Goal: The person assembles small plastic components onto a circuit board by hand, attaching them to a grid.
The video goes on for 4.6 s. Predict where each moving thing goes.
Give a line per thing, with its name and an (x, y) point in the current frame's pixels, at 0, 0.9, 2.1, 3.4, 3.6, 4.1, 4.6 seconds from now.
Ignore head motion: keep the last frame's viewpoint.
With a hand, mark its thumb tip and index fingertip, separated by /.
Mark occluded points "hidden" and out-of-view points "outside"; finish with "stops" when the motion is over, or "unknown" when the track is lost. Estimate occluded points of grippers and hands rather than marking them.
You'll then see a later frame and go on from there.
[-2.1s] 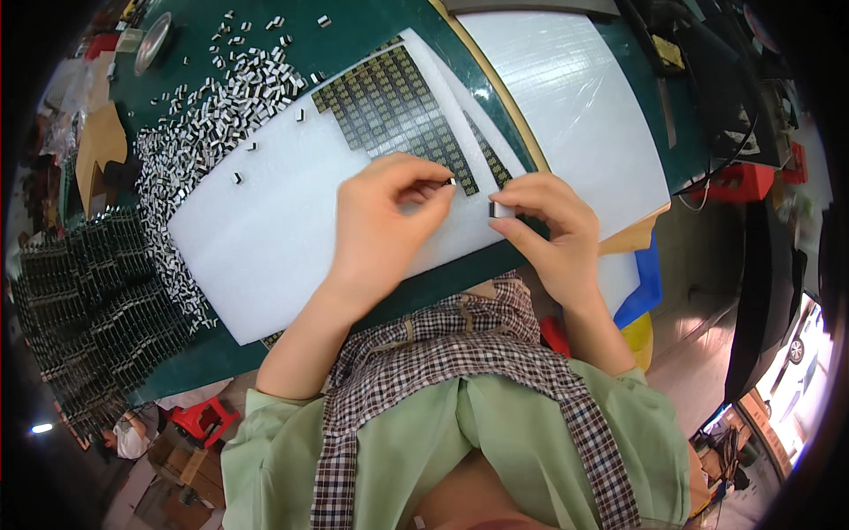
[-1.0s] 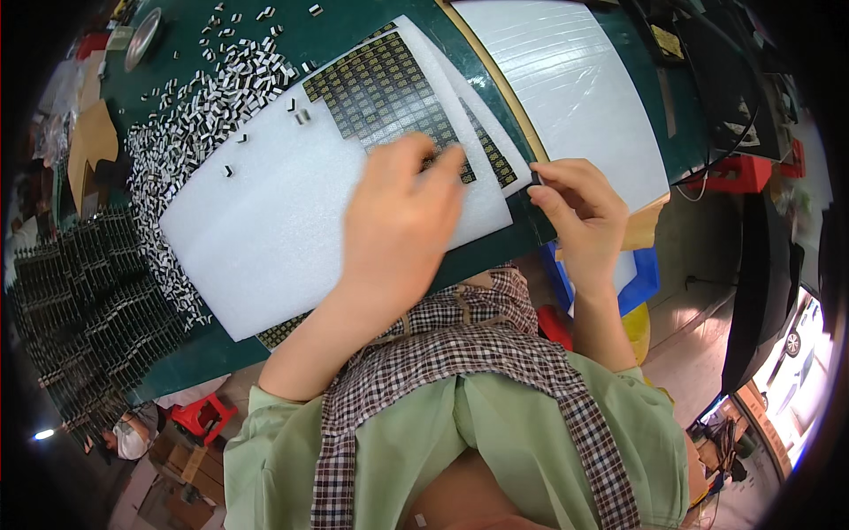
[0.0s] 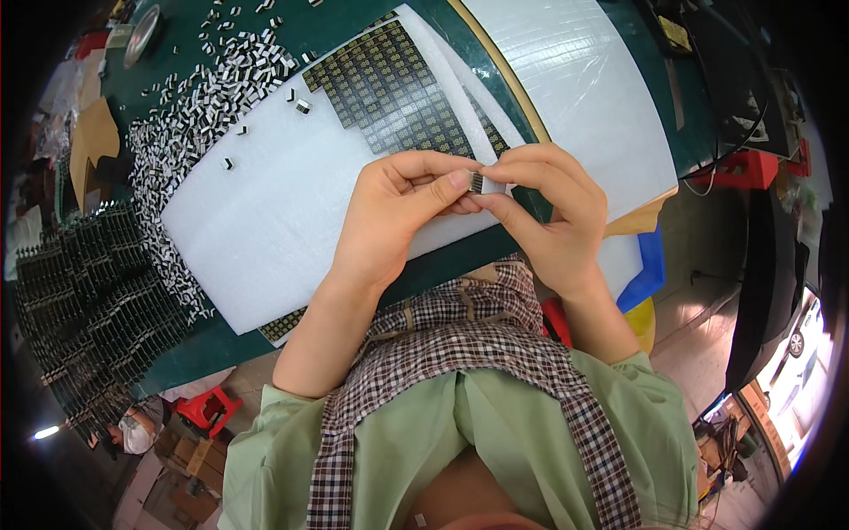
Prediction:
short black and white foam strip: (492, 184) (537, 169) (499, 192) hidden hidden hidden hidden
small electronic component: (475, 183) (310, 98) stops
left hand: (461, 173)/(476, 165) (415, 164)/(418, 128) unknown
right hand: (488, 195)/(494, 170) (531, 183)/(537, 153) (493, 200)/(500, 177) (538, 148)/(534, 136) (548, 147)/(542, 127) (524, 148)/(514, 136) (526, 128)/(513, 120)

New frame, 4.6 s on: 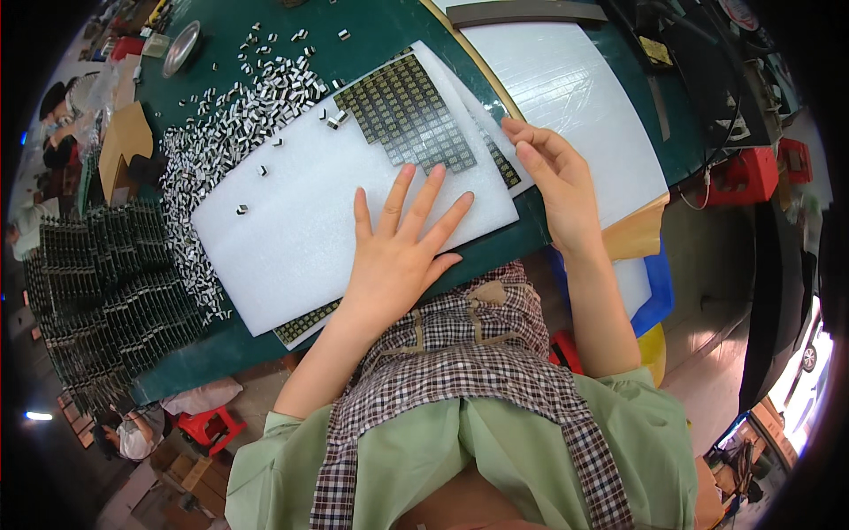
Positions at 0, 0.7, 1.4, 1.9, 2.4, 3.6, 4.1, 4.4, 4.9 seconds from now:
white foam sheet with grid of components: (352, 199) (365, 227) (354, 217) stops
second white foam sheet with components: (312, 322) (306, 340) hidden hidden hidden hidden hidden hidden hidden
short black and white foam strip: hidden hidden hidden (501, 153) (479, 198) (516, 182) (518, 183) (512, 200) (496, 212)
left hand: (445, 256)/(456, 194) (457, 288)/(478, 241) (472, 240)/(471, 230) (437, 192)/(440, 176) (453, 189)/(464, 176) (373, 191)/(378, 160) (463, 233)/(475, 203) (481, 215)/(483, 203) (474, 205)/(486, 198)
right hand: (523, 144)/(513, 139) (534, 226)/(522, 218) (506, 158)/(513, 147) (500, 161)/(507, 143) (483, 205)/(486, 165) (515, 191)/(522, 160) (519, 193)/(530, 163) (515, 206)/(529, 170) (495, 221)/(515, 175)

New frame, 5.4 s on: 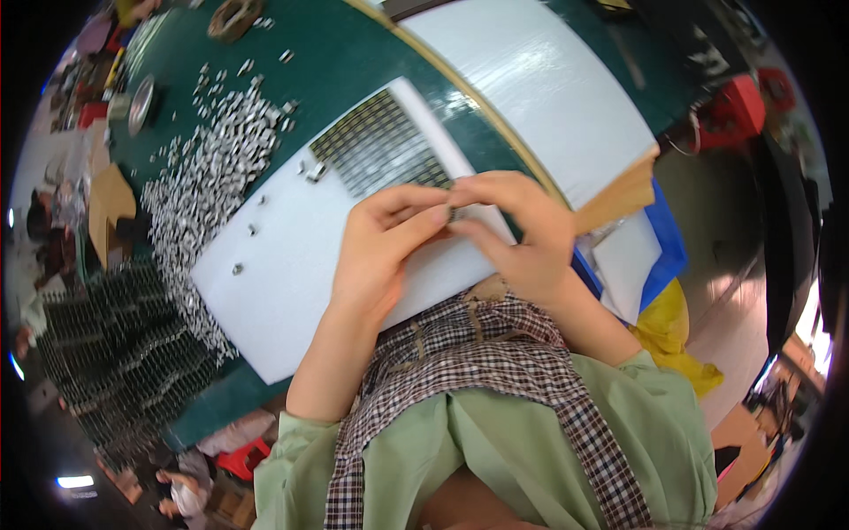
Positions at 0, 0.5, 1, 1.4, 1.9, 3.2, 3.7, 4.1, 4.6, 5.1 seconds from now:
white adhesive sheet with brown backing: (541, 86) (541, 86) (541, 86) (541, 86) (541, 86) (541, 86) (541, 86) (503, 34) (524, 46) (548, 67)
left hand: (436, 209)/(443, 193) (224, 220)/(197, 192) (291, 266)/(261, 237) (299, 304)/(265, 279) (301, 304)/(268, 282) (526, 174)/(547, 131) (555, 141)/(569, 110) (601, 136)/(617, 94) (602, 127)/(611, 90) (591, 125)/(602, 90)
right hand: (462, 217)/(465, 170) outside outside outside unknown

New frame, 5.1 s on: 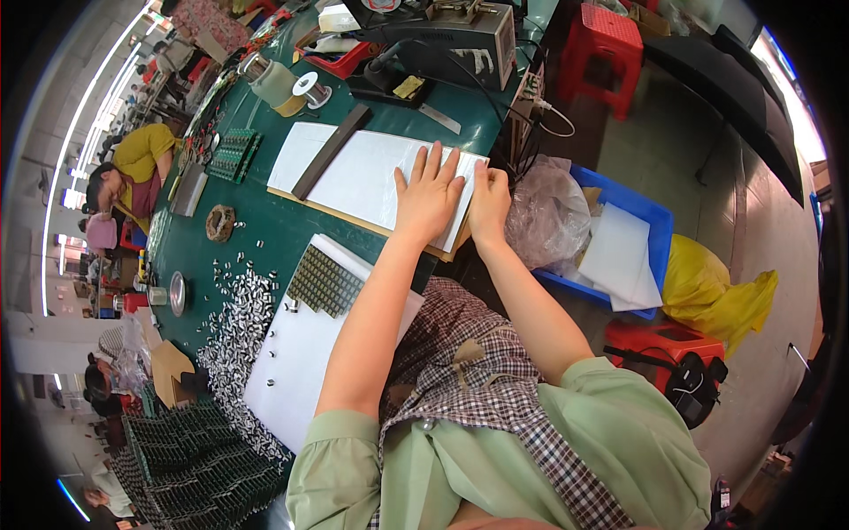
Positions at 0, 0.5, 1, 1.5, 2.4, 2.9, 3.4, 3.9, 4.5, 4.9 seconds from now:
right hand: (484, 163)/(483, 174) (483, 169)/(482, 177) (498, 160)/(484, 174) (496, 160)/(480, 173) (491, 199)/(467, 203) (485, 214)/(459, 217) (496, 191)/(471, 196) (518, 185)/(495, 189) (499, 167)/(493, 177) (500, 174)/(490, 183)

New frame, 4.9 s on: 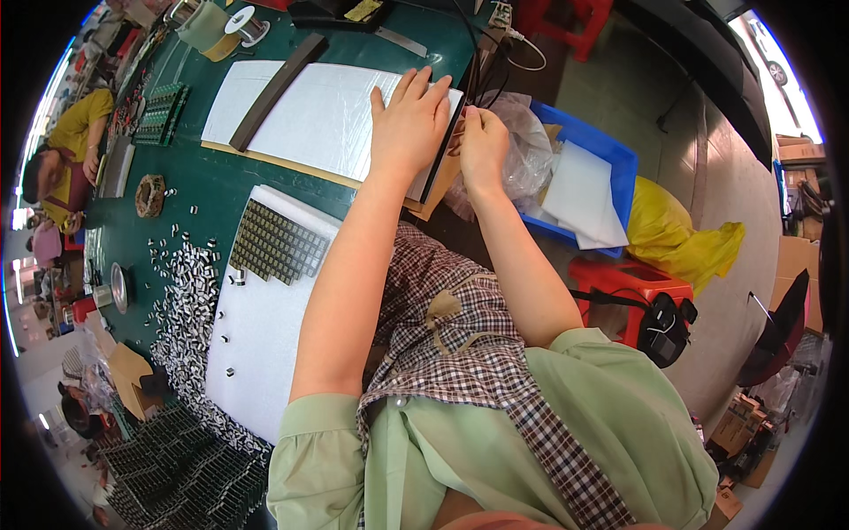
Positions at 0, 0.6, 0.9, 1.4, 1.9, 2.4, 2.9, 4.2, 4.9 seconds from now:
white adhesive sheet with brown backing: (325, 122) (322, 125) (324, 120) (325, 121) (329, 122) (255, 161) stops
long black and white foam strip: (444, 148) (443, 149) (445, 145) (455, 134) (499, 131) (435, 159) (357, 150) (307, 301) (326, 300)
left hand: (445, 101)/(444, 77) (444, 100)/(443, 76) (446, 102)/(445, 77) (442, 102)/(443, 78) (444, 102)/(445, 77) (286, 239)/(279, 218) (353, 283)/(341, 270) (276, 328)/(283, 305) (290, 324)/(294, 306)
right hand: (473, 105)/(459, 116) (470, 100)/(455, 108) (474, 101)/(454, 107) (473, 101)/(448, 104) (512, 108)/(495, 112) (434, 113)/(412, 130) (346, 121)/(332, 140) (310, 309)/(284, 303) (311, 317)/(288, 308)

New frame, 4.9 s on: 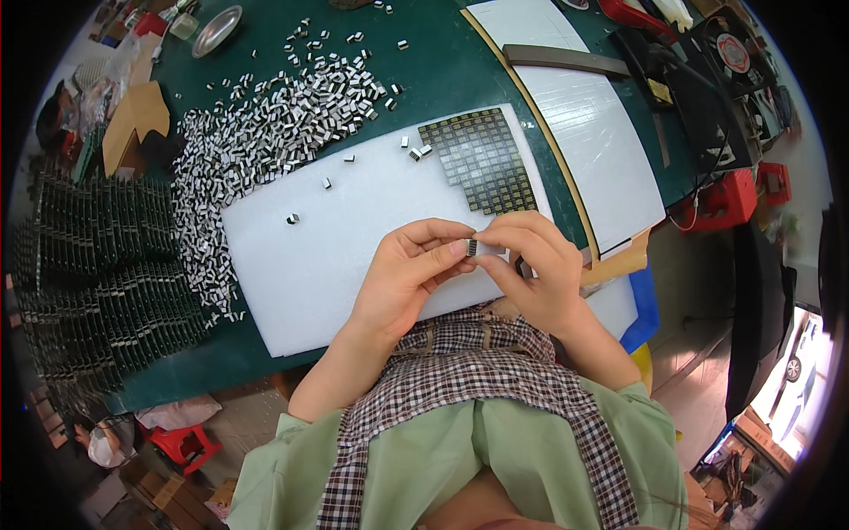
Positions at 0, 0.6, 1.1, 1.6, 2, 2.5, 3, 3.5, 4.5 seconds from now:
long black and white foam strip: (511, 257) (527, 256) (539, 256) (578, 257) (581, 252) (581, 234) (596, 238) (591, 264) (553, 269)
small electronic component: (471, 246) (468, 243) (426, 241) hidden hidden hidden hidden hidden hidden
left hand: (455, 242)/(466, 229) (463, 245)/(467, 230) (409, 248)/(414, 233) (313, 198)/(307, 169) (368, 161)/(355, 152) (430, 153)/(422, 113) (420, 160)/(422, 150) (442, 198)/(454, 170) (504, 246)/(512, 241)
right hand: (483, 256)/(486, 234) (482, 257)/(485, 237) (528, 258)/(523, 239) (576, 229)/(566, 221) (584, 224)/(574, 217) (589, 219)/(578, 213) (607, 210)/(588, 204) (606, 232)/(583, 226) (528, 266)/(536, 247)

